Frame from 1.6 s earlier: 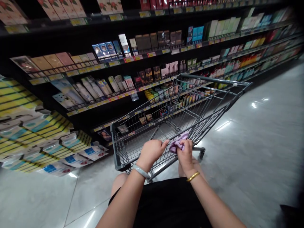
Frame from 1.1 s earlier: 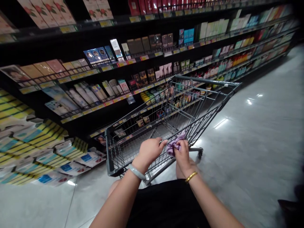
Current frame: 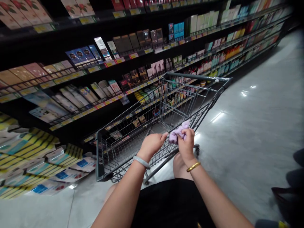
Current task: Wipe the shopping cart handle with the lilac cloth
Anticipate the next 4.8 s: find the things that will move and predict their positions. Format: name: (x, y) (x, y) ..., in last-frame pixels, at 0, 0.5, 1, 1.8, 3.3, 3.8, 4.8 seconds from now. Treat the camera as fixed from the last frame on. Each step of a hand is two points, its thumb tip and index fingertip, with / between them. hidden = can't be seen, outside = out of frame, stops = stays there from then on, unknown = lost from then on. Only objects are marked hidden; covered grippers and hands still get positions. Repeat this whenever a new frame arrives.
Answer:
metal shopping cart: (158, 122) (158, 121) (158, 122) (155, 123) (158, 121) (156, 122) (147, 126)
lilac cloth: (179, 132) (183, 128) (186, 126) (185, 127) (154, 148) (147, 156) (156, 160)
left hand: (168, 133)/(162, 143) (168, 133)/(162, 144) (167, 133)/(160, 144) (164, 135)/(158, 146) (136, 152)/(132, 159) (138, 152)/(135, 158) (143, 167)/(139, 175)
right hand: (179, 133)/(181, 134) (182, 131)/(184, 132) (183, 129)/(185, 130) (185, 128)/(187, 128) (156, 151)/(156, 150) (150, 161)/(148, 159) (158, 162)/(157, 161)

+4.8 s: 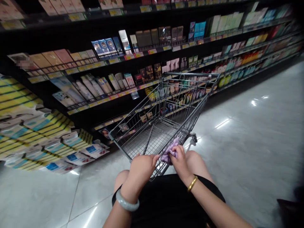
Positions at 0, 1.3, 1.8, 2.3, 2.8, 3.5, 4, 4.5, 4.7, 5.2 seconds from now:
metal shopping cart: (164, 119) (165, 120) (169, 122) (168, 122) (168, 124) (174, 124) (177, 124) (175, 126) (173, 126) (172, 127)
lilac cloth: (170, 152) (177, 162) (192, 171) (193, 173) (194, 174) (206, 173) (206, 175) (191, 166) (194, 157) (185, 155)
left hand: (159, 155)/(154, 163) (168, 159)/(164, 167) (189, 161)/(183, 168) (184, 169)/(174, 169) (194, 166)/(182, 164) (196, 159)/(185, 159) (198, 157)/(188, 157) (178, 156)/(173, 158) (176, 156)/(172, 159) (167, 152)/(163, 156)
right hand: (172, 154)/(171, 152) (178, 160)/(178, 156) (193, 163)/(191, 159) unknown

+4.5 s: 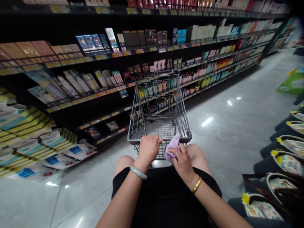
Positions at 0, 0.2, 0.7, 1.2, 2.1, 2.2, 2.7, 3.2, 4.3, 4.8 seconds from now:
metal shopping cart: (159, 115) (157, 115) (157, 116) (157, 116) (159, 117) (159, 117) (155, 118) (150, 119) (146, 119) (142, 119)
lilac cloth: (172, 147) (174, 138) (167, 138) (160, 141) (159, 143) (159, 144) (153, 152) (150, 154) (165, 149) (168, 148)
left hand: (161, 140)/(158, 143) (160, 140)/(157, 143) (152, 137)/(150, 142) (145, 137)/(145, 141) (150, 143)/(148, 148) (150, 144)/(148, 149) (149, 151)/(149, 155) (146, 151)/(143, 159) (158, 146)/(154, 151) (164, 144)/(157, 149)
right hand: (176, 153)/(169, 148) (175, 147)/(168, 143) (169, 137)/(168, 132) (160, 135)/(162, 134) (159, 143)/(159, 139) (159, 144)/(160, 140) (154, 148)/(154, 145) (152, 151)/(152, 147) (169, 154)/(164, 150) (169, 150)/(168, 145)

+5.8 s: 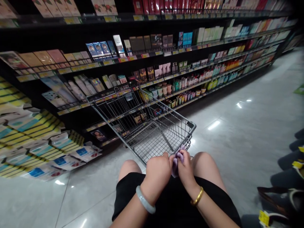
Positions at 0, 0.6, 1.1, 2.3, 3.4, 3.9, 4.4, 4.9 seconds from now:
metal shopping cart: (146, 124) (138, 127) (129, 126) (129, 127) (129, 128) stops
lilac cloth: (178, 160) (181, 156) (177, 145) (180, 146) (178, 149) (169, 160) (163, 170) (174, 165)
left hand: (172, 157)/(166, 160) (175, 160)/(171, 161) (173, 151)/(169, 153) (174, 150)/(171, 152) (171, 153)/(170, 155) (159, 157)/(157, 164) (157, 160)/(156, 167) (156, 158)/(155, 165)
right hand: (178, 158)/(178, 153) (179, 159)/(178, 154) (175, 150)/(175, 146) (177, 149)/(178, 142) (178, 148)/(178, 141) (169, 164)/(166, 154) (166, 175)/(161, 166) (174, 167)/(173, 158)

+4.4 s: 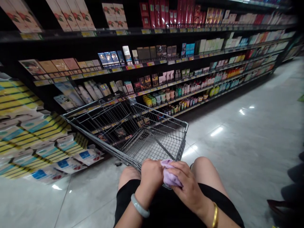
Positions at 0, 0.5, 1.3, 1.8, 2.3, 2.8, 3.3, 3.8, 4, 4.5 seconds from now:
lilac cloth: (170, 174) (181, 170) (182, 170) (181, 166) (183, 152) (177, 141) (182, 135) (181, 136) (180, 142) (183, 144)
left hand: (164, 164)/(162, 171) (162, 162)/(161, 169) (176, 166)/(171, 168) (176, 166)/(172, 156) (181, 157)/(177, 156) (181, 161)/(176, 163) stops
right hand: (174, 179)/(169, 169) (181, 172)/(180, 162) (181, 168)/(183, 160) (180, 164)/(181, 156) (186, 153)/(180, 147) (180, 145)/(174, 142) (182, 142)/(177, 139) (182, 141)/(178, 138) (182, 147)/(177, 142) unknown

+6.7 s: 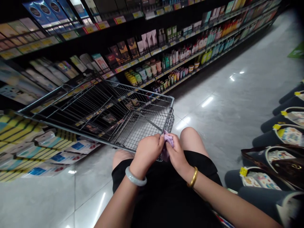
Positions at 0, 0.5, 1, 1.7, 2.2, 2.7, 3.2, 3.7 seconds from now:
metal shopping cart: (108, 114) (107, 118) (106, 118) (104, 119) (106, 121) (100, 123) (98, 125) (92, 129)
lilac cloth: (167, 142) (165, 154) (163, 150) (146, 157) (155, 148) (172, 130) (165, 127) (160, 126)
left hand: (164, 137)/(159, 144) (162, 137)/(159, 143) (156, 135)/(157, 137) (142, 156)/(142, 159) (150, 151)/(148, 153) (160, 133)/(161, 131) (138, 132)/(135, 138) (139, 131)/(139, 133)
right hand: (168, 143)/(166, 137) (165, 151)/(163, 144) (163, 152)/(159, 148) (148, 161)/(142, 155) (155, 151)/(149, 146) (171, 133)/(167, 128) (162, 127)/(160, 121) (159, 126)/(158, 119)

